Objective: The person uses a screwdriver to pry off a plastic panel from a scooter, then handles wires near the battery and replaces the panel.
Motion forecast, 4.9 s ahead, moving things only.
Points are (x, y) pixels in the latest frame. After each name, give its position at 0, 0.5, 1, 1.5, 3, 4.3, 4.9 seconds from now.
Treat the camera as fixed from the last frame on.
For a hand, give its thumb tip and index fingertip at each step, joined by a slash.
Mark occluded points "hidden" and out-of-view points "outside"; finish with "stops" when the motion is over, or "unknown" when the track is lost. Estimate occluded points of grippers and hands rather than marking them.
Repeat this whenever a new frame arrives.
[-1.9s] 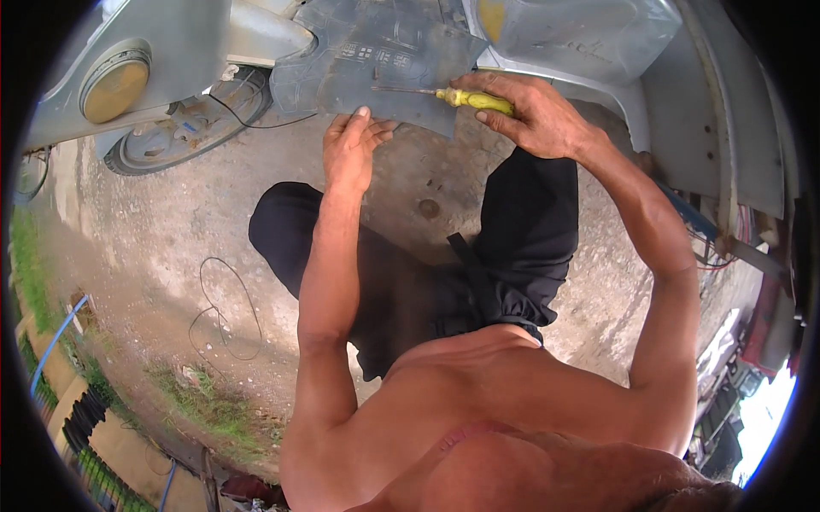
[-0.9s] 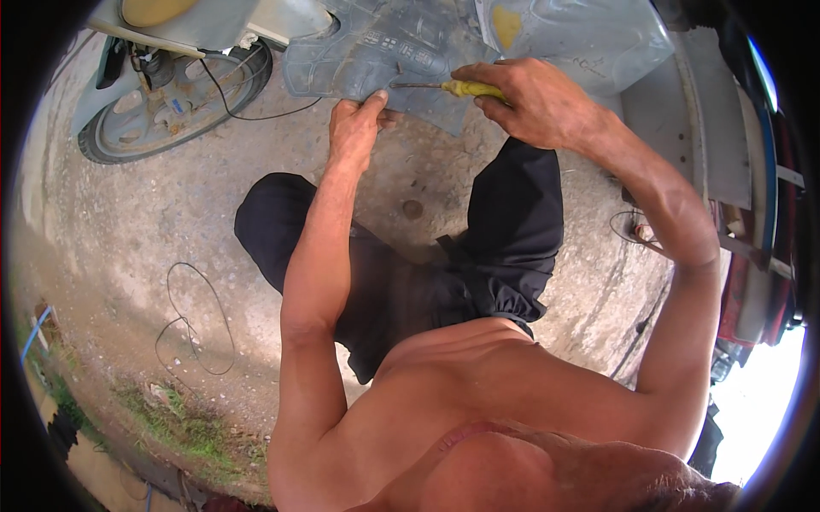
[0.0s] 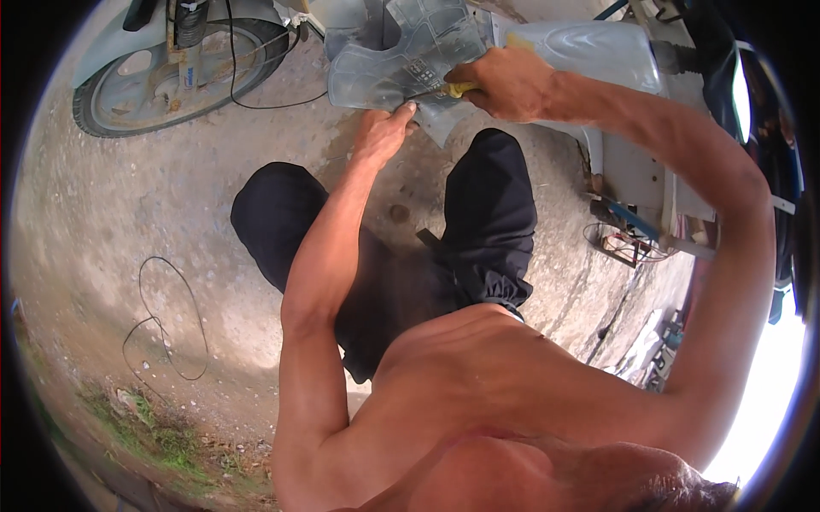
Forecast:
yellow-handled screwdriver: (454, 88) (452, 97) (441, 103) (439, 93) (476, 146) (471, 157) (459, 161)
grey contoured floor mat panel: (410, 64) (413, 70) (402, 92) (406, 78) (445, 119) (451, 143) (433, 152)
left hand: (412, 105)/(412, 111) (410, 107)/(409, 104) (404, 112)/(398, 118) (403, 115)/(398, 118) (426, 153)/(421, 150) (429, 166)/(429, 172) (439, 173)/(428, 173)
right hand: (474, 95)/(450, 82) (477, 110)/(442, 95) (444, 105)/(444, 111) (457, 92)/(439, 78) (484, 147)/(485, 159) (495, 173)/(466, 158) (454, 167)/(446, 166)

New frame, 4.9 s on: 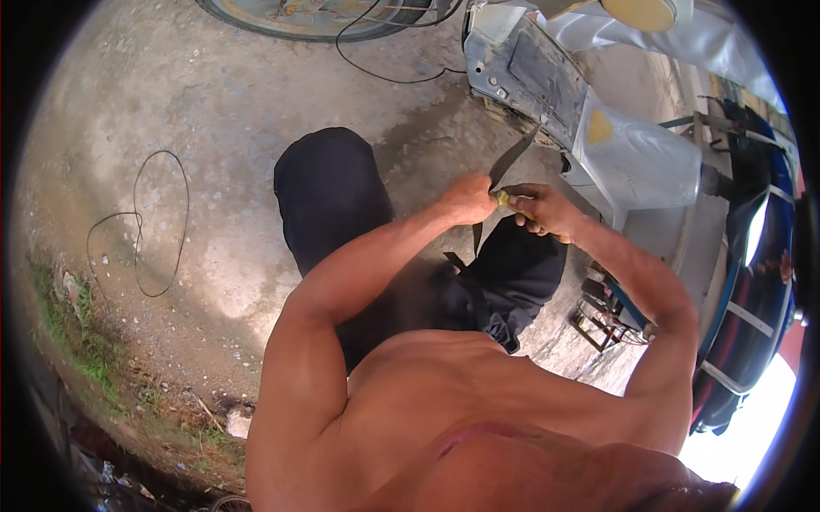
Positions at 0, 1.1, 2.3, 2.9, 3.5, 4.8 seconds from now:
yellow-handled screwdriver: (505, 198) (410, 158) stops
grey contoured floor mat panel: (497, 179) (418, 152) stops
thin black scooter cable: (352, 64) (367, 16) (104, 78) (134, 57) (178, 40) (296, 28)
left hand: (494, 200)/(481, 195) (383, 20)/(359, 5) (101, 54)/(110, 60) (133, 27)/(147, 23) (176, 14)/(189, 13) (302, 33)/(288, 18)
right hand: (511, 200)/(502, 196) (536, 88)/(548, 72) stops

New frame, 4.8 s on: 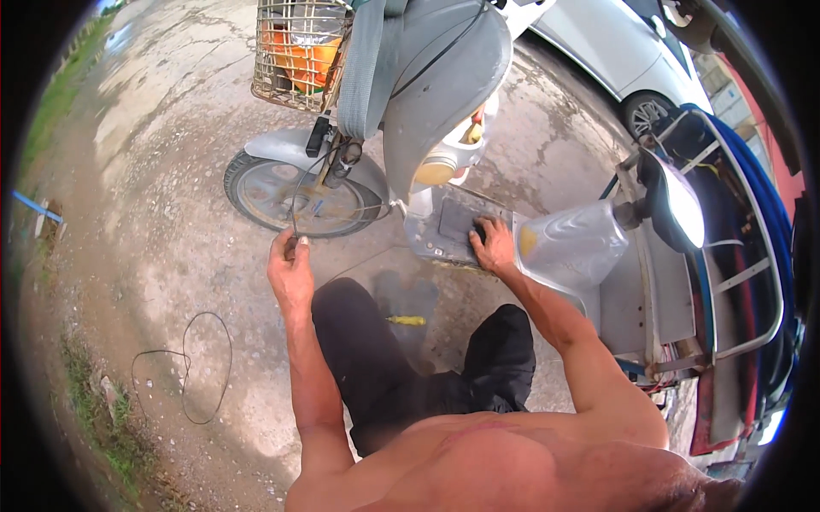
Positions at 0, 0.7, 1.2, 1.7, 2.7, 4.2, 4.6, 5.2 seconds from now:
dark rectangular battery cover: (460, 221) (460, 221) (460, 221) (460, 221) (435, 255) (380, 313) stops
thin black scooter cable: (295, 239) (312, 228) (290, 228) (335, 243) (349, 222) (327, 243) (313, 260) (302, 254)
left hand: (299, 242)/(290, 232) (319, 237)/(309, 210) (293, 234)/(287, 216) (401, 259)/(396, 248) (407, 256)/(408, 257) (395, 247)/(398, 243) (406, 245)/(408, 244) (415, 245)/(404, 240)
right hand: (471, 233)/(476, 218) (467, 234)/(473, 219) (467, 236)/(472, 222) (486, 239)/(485, 226) (497, 244)/(498, 231) (471, 241)/(472, 232) (455, 237)/(462, 235) (454, 235)/(457, 232)

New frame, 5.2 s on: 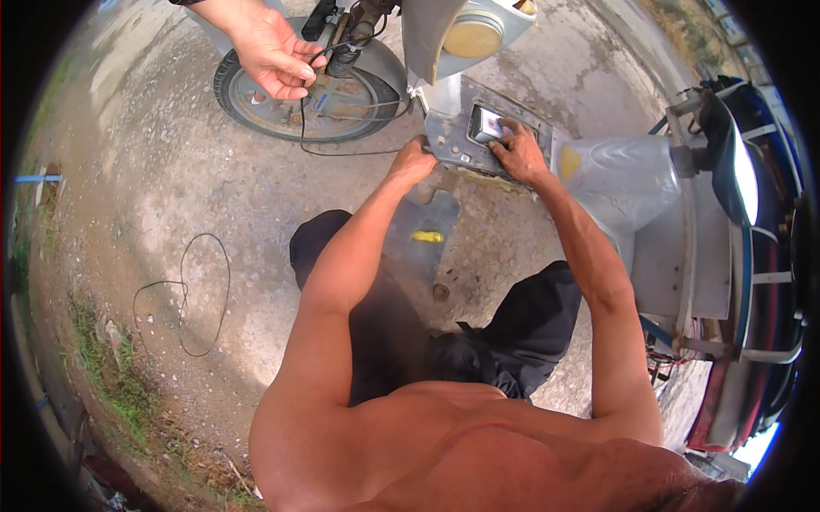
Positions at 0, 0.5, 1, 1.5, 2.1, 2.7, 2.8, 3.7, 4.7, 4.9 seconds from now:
thin black scooter cable: (314, 154) (311, 186) (341, 148) (317, 188) (338, 172) (361, 154) (364, 152) (346, 164) (379, 132) (370, 134)
left hand: (447, 151)/(435, 145) (435, 157)/(429, 146) (434, 165)/(430, 154) (432, 157)/(432, 156) (435, 152)/(434, 151) (435, 154)/(435, 155) (433, 155)/(436, 157) (438, 159)/(436, 150) (433, 157)/(434, 157) (443, 150)/(443, 148)

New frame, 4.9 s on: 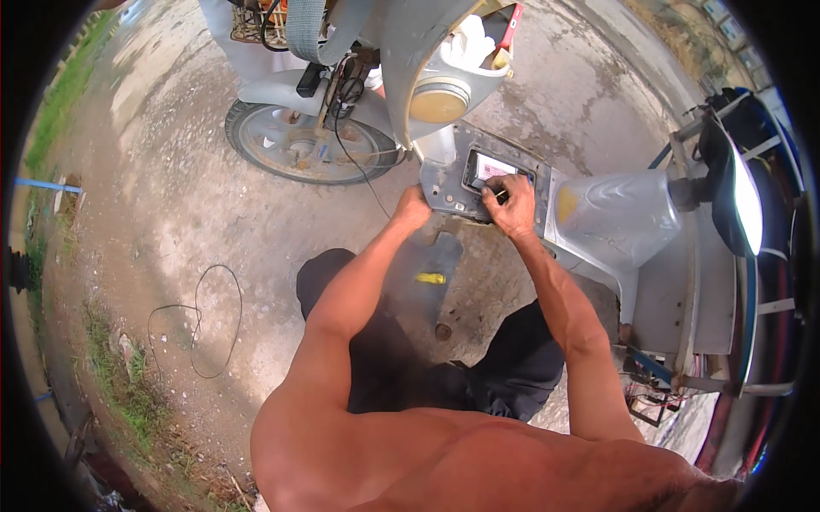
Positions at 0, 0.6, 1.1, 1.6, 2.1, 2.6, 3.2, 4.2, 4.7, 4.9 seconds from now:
thin black scooter cable: (368, 183) (373, 184) (496, 177) (550, 167) (553, 189) (365, 181) (362, 179) (562, 154) (529, 164) (537, 155)
left hand: (440, 194)/(441, 192) (442, 201)/(442, 192) (441, 204)/(441, 193) (429, 205)/(428, 202) (422, 197)/(422, 196) (430, 197)/(428, 203) (428, 202)/(428, 202) (424, 182)/(423, 185) (514, 185)/(514, 155) (524, 184)/(527, 195)
right hand: (485, 193)/(492, 186) (508, 178)/(509, 175) (525, 173)/(525, 176) (587, 170)/(575, 166) (596, 173)/(589, 176) (509, 207)/(514, 197) (518, 195)/(516, 188) (598, 170)/(600, 168) (549, 172)/(543, 170) (555, 161)/(545, 147)

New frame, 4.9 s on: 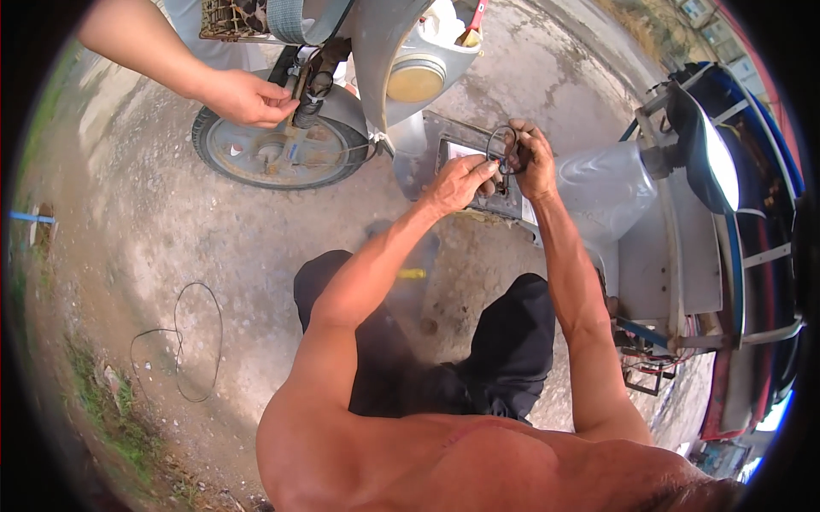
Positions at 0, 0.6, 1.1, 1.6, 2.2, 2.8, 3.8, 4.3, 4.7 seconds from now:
thin black scooter cable: (502, 134) (468, 129) (516, 140) (526, 147) (487, 144) (473, 154) (508, 158) (512, 164) (515, 176)
left hand: (492, 164)/(496, 176) (404, 139)/(406, 140) (381, 148)/(385, 149) (476, 187)/(475, 178) (475, 169)/(470, 167) (471, 173)/(477, 154) (472, 170)/(473, 168) (491, 179)/(489, 173) (492, 179)/(491, 176)
right hand: (521, 139)/(509, 127) (483, 159)/(472, 171) (540, 166)/(527, 171) (540, 170)/(529, 178) (508, 168)/(500, 157) (481, 174)/(476, 169) (498, 159)/(487, 167) (497, 166)/(492, 163) (508, 216)/(504, 205)

